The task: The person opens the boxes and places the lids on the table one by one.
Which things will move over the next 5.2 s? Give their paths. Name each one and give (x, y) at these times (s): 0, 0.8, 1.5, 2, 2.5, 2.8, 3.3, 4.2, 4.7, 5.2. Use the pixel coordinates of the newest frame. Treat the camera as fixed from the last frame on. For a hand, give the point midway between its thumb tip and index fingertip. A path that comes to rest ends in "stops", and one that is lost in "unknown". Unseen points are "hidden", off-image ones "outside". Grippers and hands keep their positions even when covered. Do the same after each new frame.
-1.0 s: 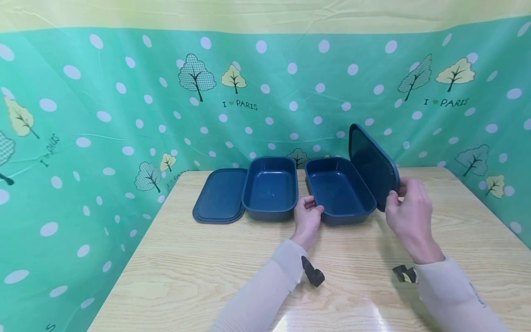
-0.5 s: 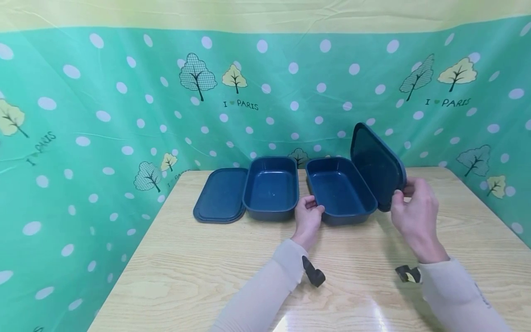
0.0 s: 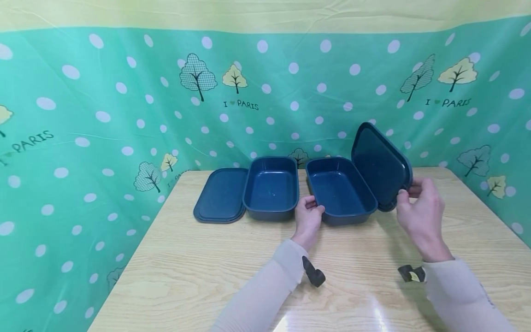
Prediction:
dark blue plastic lid: (382, 167) (386, 167) (390, 168) (393, 169) (395, 170) (397, 170) (398, 172) (399, 177) (399, 180) (399, 183)
right hand: (408, 186) (417, 188) (422, 189) (423, 190) (425, 192) (426, 193) (428, 195) (427, 201) stops

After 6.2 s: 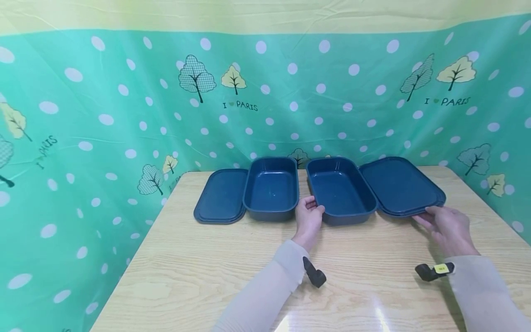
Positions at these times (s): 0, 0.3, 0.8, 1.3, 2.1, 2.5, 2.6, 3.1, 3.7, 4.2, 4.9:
right hand: (431, 207) (432, 208) (433, 207) (434, 208) (439, 208) (436, 212) (435, 213) (436, 213) (436, 219) (436, 219) (429, 214)

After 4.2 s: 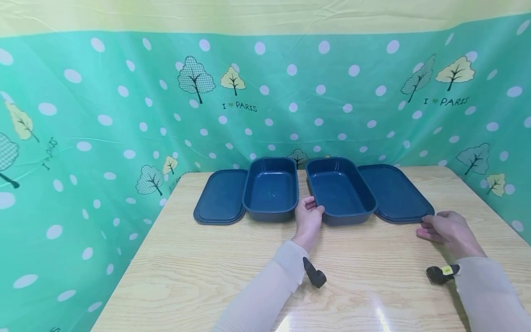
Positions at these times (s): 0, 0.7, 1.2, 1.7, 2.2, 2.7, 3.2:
right hand: (436, 219) (429, 213) (419, 205) (406, 202) (398, 200) (391, 198) unknown

